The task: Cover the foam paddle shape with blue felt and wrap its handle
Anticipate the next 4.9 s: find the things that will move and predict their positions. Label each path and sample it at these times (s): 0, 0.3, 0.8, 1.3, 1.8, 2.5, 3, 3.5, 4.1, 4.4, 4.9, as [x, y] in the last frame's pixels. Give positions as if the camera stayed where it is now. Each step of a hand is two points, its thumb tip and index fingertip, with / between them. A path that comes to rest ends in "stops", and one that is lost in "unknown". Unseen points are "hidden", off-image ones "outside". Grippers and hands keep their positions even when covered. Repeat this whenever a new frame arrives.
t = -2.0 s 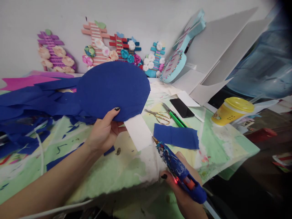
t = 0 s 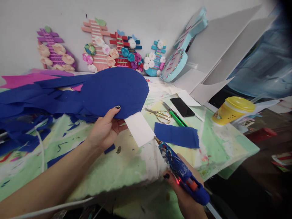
blue felt-covered foam paddle: [116, 96] [116, 95] [115, 95] [112, 93] [109, 92] [110, 90] [113, 88] [116, 87] [113, 89] [111, 90] [113, 94]
blue hot glue gun: [182, 172] [178, 175] [176, 177] [170, 179] [169, 178] [165, 174] [162, 169] [159, 161] [164, 169] [168, 173] [170, 177]
left hand: [121, 108]/[124, 103] [121, 108]/[124, 105] [121, 108]/[124, 104] [121, 108]/[122, 102] [121, 106]/[121, 101] [124, 108]/[123, 101] [131, 113]/[126, 102] [132, 116]/[129, 106] [128, 111]/[124, 102] [126, 109]/[124, 101] [124, 109]/[125, 102]
right hand: [166, 169]/[169, 173] [163, 172]/[168, 178] [162, 174]/[164, 179] [157, 176]/[161, 180] [157, 175]/[161, 179] [153, 174]/[158, 177] [151, 169]/[156, 175] [148, 163]/[154, 171] [152, 169]/[155, 173] [156, 172]/[158, 176] [158, 174]/[163, 181]

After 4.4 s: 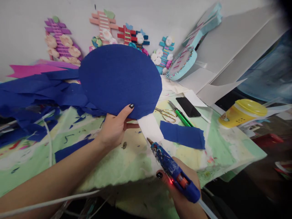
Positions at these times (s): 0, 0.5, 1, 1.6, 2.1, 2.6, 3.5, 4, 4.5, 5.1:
blue felt-covered foam paddle: [121, 85] [123, 89] [127, 89] [125, 89] [125, 89] [126, 90] [134, 95] [141, 99] [143, 101] [143, 102]
blue hot glue gun: [174, 172] [178, 176] [171, 160] [182, 169] [186, 163] [181, 173] [188, 157] [181, 148] [186, 143] [181, 149]
left hand: [136, 104]/[133, 97] [133, 104]/[134, 98] [137, 108]/[137, 101] [134, 104]/[135, 102] [134, 104]/[135, 102] [134, 104]/[135, 102] [138, 108]/[141, 108] [141, 112]/[143, 112] [143, 114]/[145, 114] [142, 114]/[144, 116]
right hand: [162, 170]/[164, 174] [165, 172]/[170, 180] [160, 161]/[169, 169] [167, 170]/[176, 178] [170, 167]/[179, 174] [167, 176]/[177, 183] [175, 168]/[174, 158] [171, 160]/[166, 146] [177, 154]/[175, 147] [174, 163]/[168, 151]

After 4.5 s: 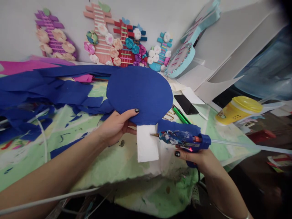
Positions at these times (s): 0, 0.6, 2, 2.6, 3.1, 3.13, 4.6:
blue felt-covered foam paddle: [140, 98] [140, 99] [138, 97] [135, 96] [135, 97] [135, 98] [135, 104]
blue hot glue gun: [183, 139] [178, 145] [177, 131] [179, 143] [178, 140] [179, 137] [219, 129]
left hand: [140, 111]/[143, 111] [139, 112]/[141, 113] [139, 111]/[141, 111] [136, 108]/[137, 109] [136, 110]/[138, 110] [136, 110]/[138, 111] [129, 116]/[127, 114]
right hand: [174, 151]/[173, 144] [171, 160]/[166, 148] [169, 143]/[165, 135] [175, 155]/[175, 149] [176, 153]/[174, 149] [175, 150]/[175, 148] [188, 125]/[182, 122]

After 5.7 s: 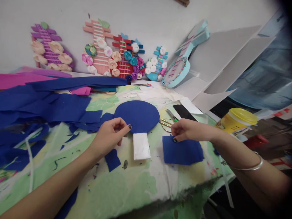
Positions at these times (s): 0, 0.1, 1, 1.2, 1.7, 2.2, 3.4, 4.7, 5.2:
rectangular blue felt strip: [182, 151] [172, 151] [157, 148] [157, 147] [157, 145] [157, 140] [157, 141] stops
left hand: [133, 127]/[127, 132] [139, 132]/[137, 132] [137, 137]/[133, 142] [136, 137]/[131, 140] [137, 137]/[131, 140] [137, 134]/[131, 139] [137, 135]/[126, 138] [138, 136]/[128, 137] [139, 136]/[139, 138]
right hand: [174, 142]/[176, 139] [168, 140]/[172, 138] [154, 138]/[157, 142] [153, 136]/[159, 142] [153, 134]/[162, 139] [152, 132]/[162, 137] [154, 135]/[163, 136] [154, 136]/[162, 139] [158, 139]/[159, 135]

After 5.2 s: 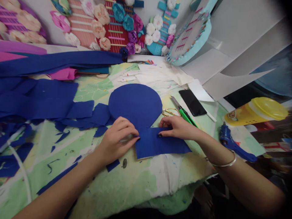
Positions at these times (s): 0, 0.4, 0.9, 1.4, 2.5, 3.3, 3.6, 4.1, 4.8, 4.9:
rectangular blue felt strip: [162, 143] [164, 142] [164, 140] [165, 139] [164, 138] [163, 137] [164, 137] [164, 137] stops
left hand: [138, 136]/[138, 137] [142, 142]/[148, 137] [143, 145]/[148, 138] [144, 149]/[152, 129] [143, 145]/[150, 120] [135, 128]/[148, 118] [140, 132]/[149, 120] [146, 151]/[156, 138] [143, 155]/[156, 153] [144, 159]/[157, 154]
right hand: [159, 135]/[161, 130] [171, 137]/[167, 128] [172, 134]/[170, 126] [176, 135]/[176, 126] [177, 127]/[176, 123] [177, 128]/[175, 123] [177, 128]/[175, 123] [177, 128]/[176, 123] [178, 126]/[177, 121] [179, 126]/[178, 121]

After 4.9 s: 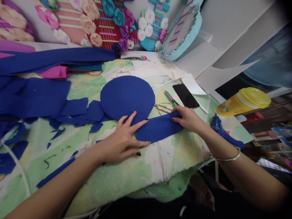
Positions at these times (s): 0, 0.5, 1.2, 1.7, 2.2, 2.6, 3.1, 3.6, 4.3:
blue felt-covered foam paddle: [128, 100] [128, 100] [126, 92] [87, 46] [99, 55] [113, 63] [117, 61] [115, 56] [128, 58]
rectangular blue felt strip: [160, 128] [150, 130] [162, 124] [137, 118] [134, 130] [135, 130] [136, 135] [133, 135] [131, 135]
left hand: [139, 150]/[151, 145] [125, 121]/[124, 132] [127, 105]/[125, 105] [110, 92]/[101, 95] [116, 100]/[109, 99] [119, 100]/[116, 99] [137, 124]/[127, 107] [135, 122]/[128, 113] [134, 122]/[133, 123]
right hand: [172, 119]/[171, 115] [157, 132]/[153, 121] [141, 129]/[141, 116] [141, 103]/[134, 93] [143, 105]/[139, 98] [145, 109]/[142, 103] [148, 113]/[144, 106] [151, 107]/[149, 96] [153, 103]/[150, 99]

